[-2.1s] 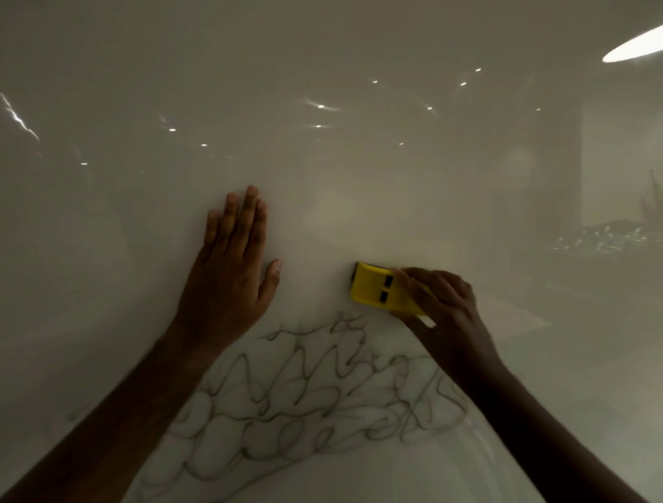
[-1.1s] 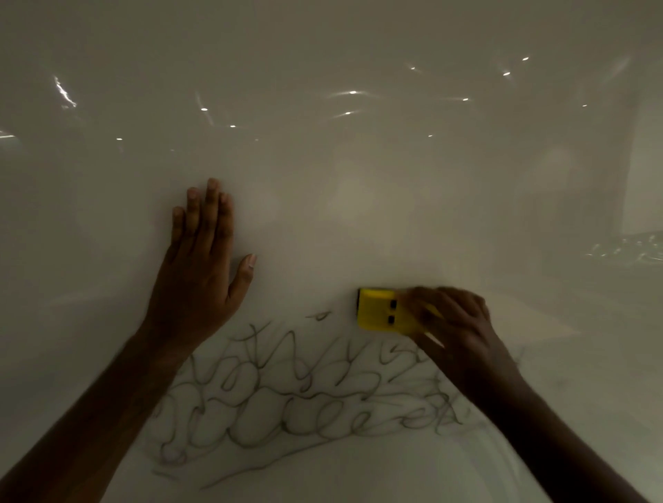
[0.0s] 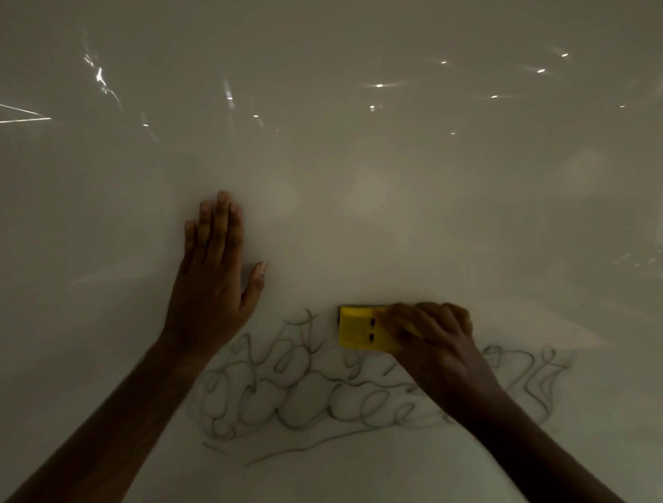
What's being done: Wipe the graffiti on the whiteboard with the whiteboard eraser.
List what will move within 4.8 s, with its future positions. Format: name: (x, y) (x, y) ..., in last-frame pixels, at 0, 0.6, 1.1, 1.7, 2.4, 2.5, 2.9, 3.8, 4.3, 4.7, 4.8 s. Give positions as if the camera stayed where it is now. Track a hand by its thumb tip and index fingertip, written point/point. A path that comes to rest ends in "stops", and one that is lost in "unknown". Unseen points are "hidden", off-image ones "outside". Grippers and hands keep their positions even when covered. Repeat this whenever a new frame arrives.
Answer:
yellow whiteboard eraser: (394, 329) (357, 322) (324, 346) (280, 355) (208, 367) (189, 383) (201, 364) (239, 406) (264, 418) (277, 381) (289, 404)
left hand: (259, 258)/(229, 203) (231, 256)/(200, 204) (189, 260)/(152, 208) (161, 277)/(119, 226) (159, 278)/(124, 229) (159, 278)/(123, 228) (157, 278)/(126, 230) (156, 283)/(126, 236) (157, 283)/(126, 236) (178, 278)/(143, 234) (183, 278)/(148, 233)
right hand: (387, 335)/(381, 305) (348, 334)/(343, 302) (325, 355)/(309, 328) (280, 365)/(262, 337) (208, 377)/(187, 353) (198, 391)/(175, 371) (205, 369)/(191, 343) (252, 404)/(227, 385) (275, 424)/(249, 408) (282, 390)/(266, 367) (305, 411)/(284, 391)

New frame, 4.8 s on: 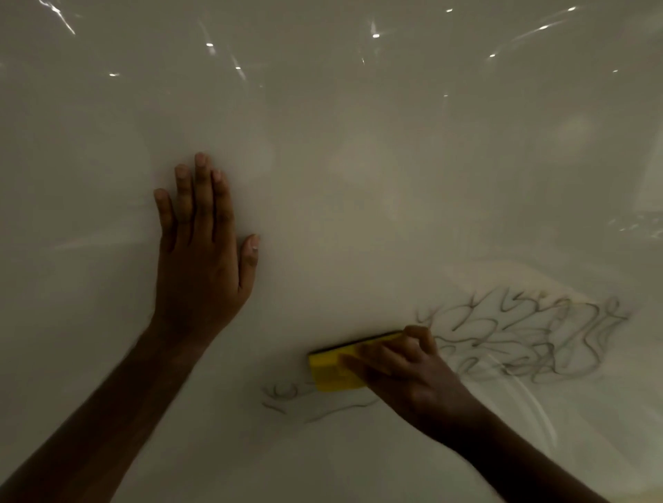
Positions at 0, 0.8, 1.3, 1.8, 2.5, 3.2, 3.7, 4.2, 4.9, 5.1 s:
yellow whiteboard eraser: (360, 362) (479, 304) (480, 334) (494, 347) (559, 319) (602, 303) (627, 311) (626, 342) (624, 358) (617, 345)
left hand: (246, 228)/(206, 172) (358, 234)/(344, 176) (378, 232)/(367, 174) (416, 239)/(409, 184) (438, 235)/(432, 180) (477, 232)/(478, 176) (497, 231)/(498, 179) (503, 234)/(510, 181) (507, 236)/(516, 183) (507, 236)/(516, 184)
right hand: (376, 368)/(357, 348) (476, 309)/(478, 280) (482, 345)/(474, 321) (503, 353)/(496, 330) (554, 333)/(559, 303) (594, 319)/(604, 284) (620, 324)/(629, 295) (628, 350)/(633, 318) (624, 367)/(625, 341) (606, 365)/(632, 333)

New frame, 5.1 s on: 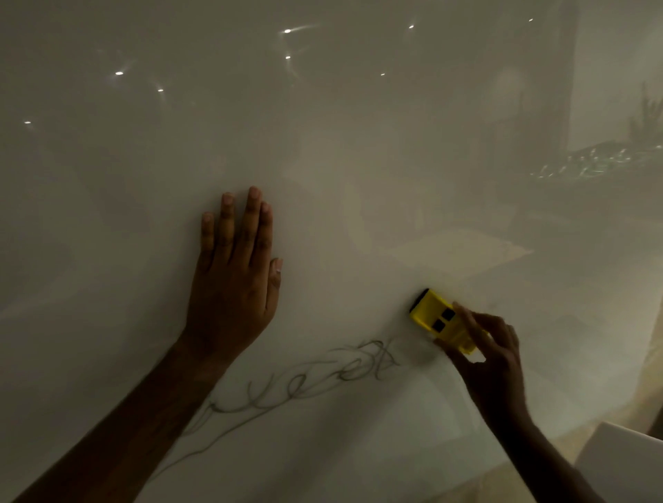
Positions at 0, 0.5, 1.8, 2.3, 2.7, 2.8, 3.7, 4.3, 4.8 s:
yellow whiteboard eraser: (448, 324) (455, 322) (376, 354) (407, 345) (410, 347) (409, 344) (273, 387) (237, 406) (188, 393)
left hand: (273, 253)/(254, 201) (275, 252)/(256, 199) (161, 287)/(113, 228) (142, 297)/(94, 238) (154, 297)/(103, 236) (154, 297)/(104, 237) (101, 299)/(1, 239) (62, 310)/outside (39, 320)/outside
right hand: (442, 345)/(457, 309) (436, 349)/(465, 310) (353, 368)/(397, 334) (396, 362)/(434, 331) (393, 354)/(436, 330) (392, 354)/(434, 328) (277, 408)/(276, 371) (247, 420)/(221, 399) (198, 396)/(163, 378)

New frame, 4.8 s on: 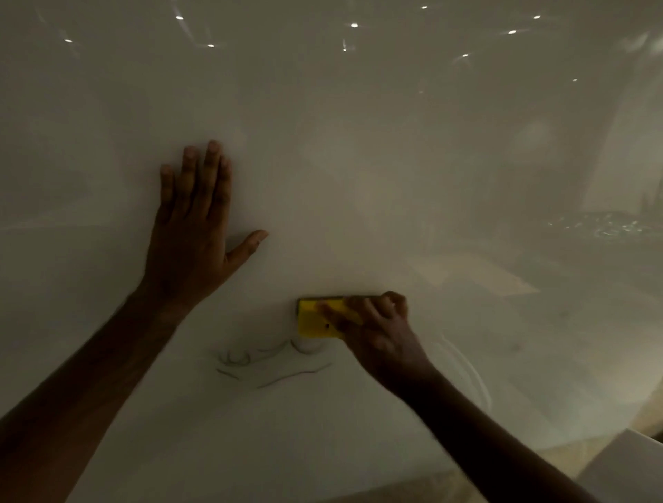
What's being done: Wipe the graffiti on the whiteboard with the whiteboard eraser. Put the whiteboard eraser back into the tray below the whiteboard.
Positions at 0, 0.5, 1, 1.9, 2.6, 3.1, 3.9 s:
yellow whiteboard eraser: (341, 316) (320, 317) (319, 330) (231, 365) (283, 368) (434, 453) outside
left hand: (259, 223)/(215, 155) (254, 223)/(215, 160) (212, 229)/(169, 169) (205, 240)/(165, 183) (204, 241)/(166, 184) (224, 255)/(179, 201) (433, 433)/(422, 375)
right hand: (342, 322)/(327, 298) (319, 324)/(300, 303) (325, 333)/(301, 314) (238, 376)/(221, 366) (291, 372)/(268, 363) outside/(434, 439) outside

